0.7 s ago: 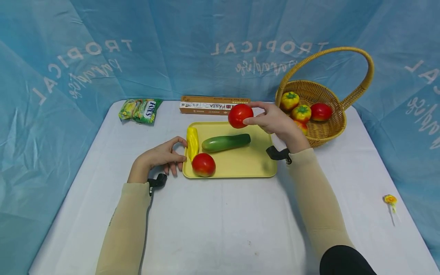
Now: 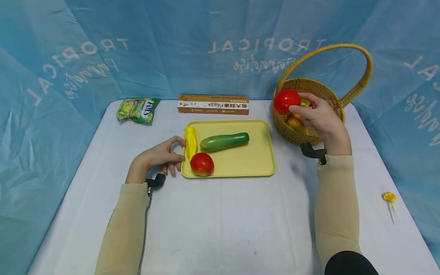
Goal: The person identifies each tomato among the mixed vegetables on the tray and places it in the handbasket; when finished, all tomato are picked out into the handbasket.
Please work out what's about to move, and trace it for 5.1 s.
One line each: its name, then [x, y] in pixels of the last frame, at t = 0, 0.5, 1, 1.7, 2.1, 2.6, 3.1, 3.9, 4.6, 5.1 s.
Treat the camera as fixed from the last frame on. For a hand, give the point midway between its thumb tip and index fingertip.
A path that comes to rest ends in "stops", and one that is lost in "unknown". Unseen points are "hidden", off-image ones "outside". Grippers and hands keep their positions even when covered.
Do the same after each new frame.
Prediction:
red tomato: [287, 102] [297, 103] [297, 104] [287, 106] stops
right hand: [286, 101] [298, 101] [296, 102] [296, 99] [278, 97] [232, 121] [208, 144] [198, 161] stops

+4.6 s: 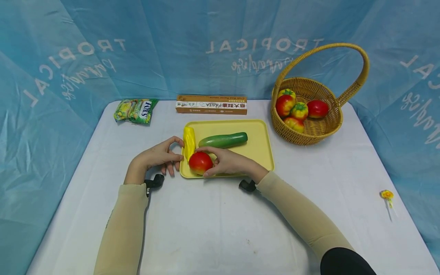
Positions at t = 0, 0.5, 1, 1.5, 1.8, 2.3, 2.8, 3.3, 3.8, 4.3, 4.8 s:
red tomato: [201, 163] [201, 162] [204, 154] [219, 134] [235, 120] [275, 99] [306, 94] [324, 97] [331, 99] [316, 123] [316, 123]
right hand: [195, 163] [195, 162] [199, 153] [215, 133] [232, 118] [271, 99] [301, 96] [318, 99] [325, 99] [328, 98] unknown

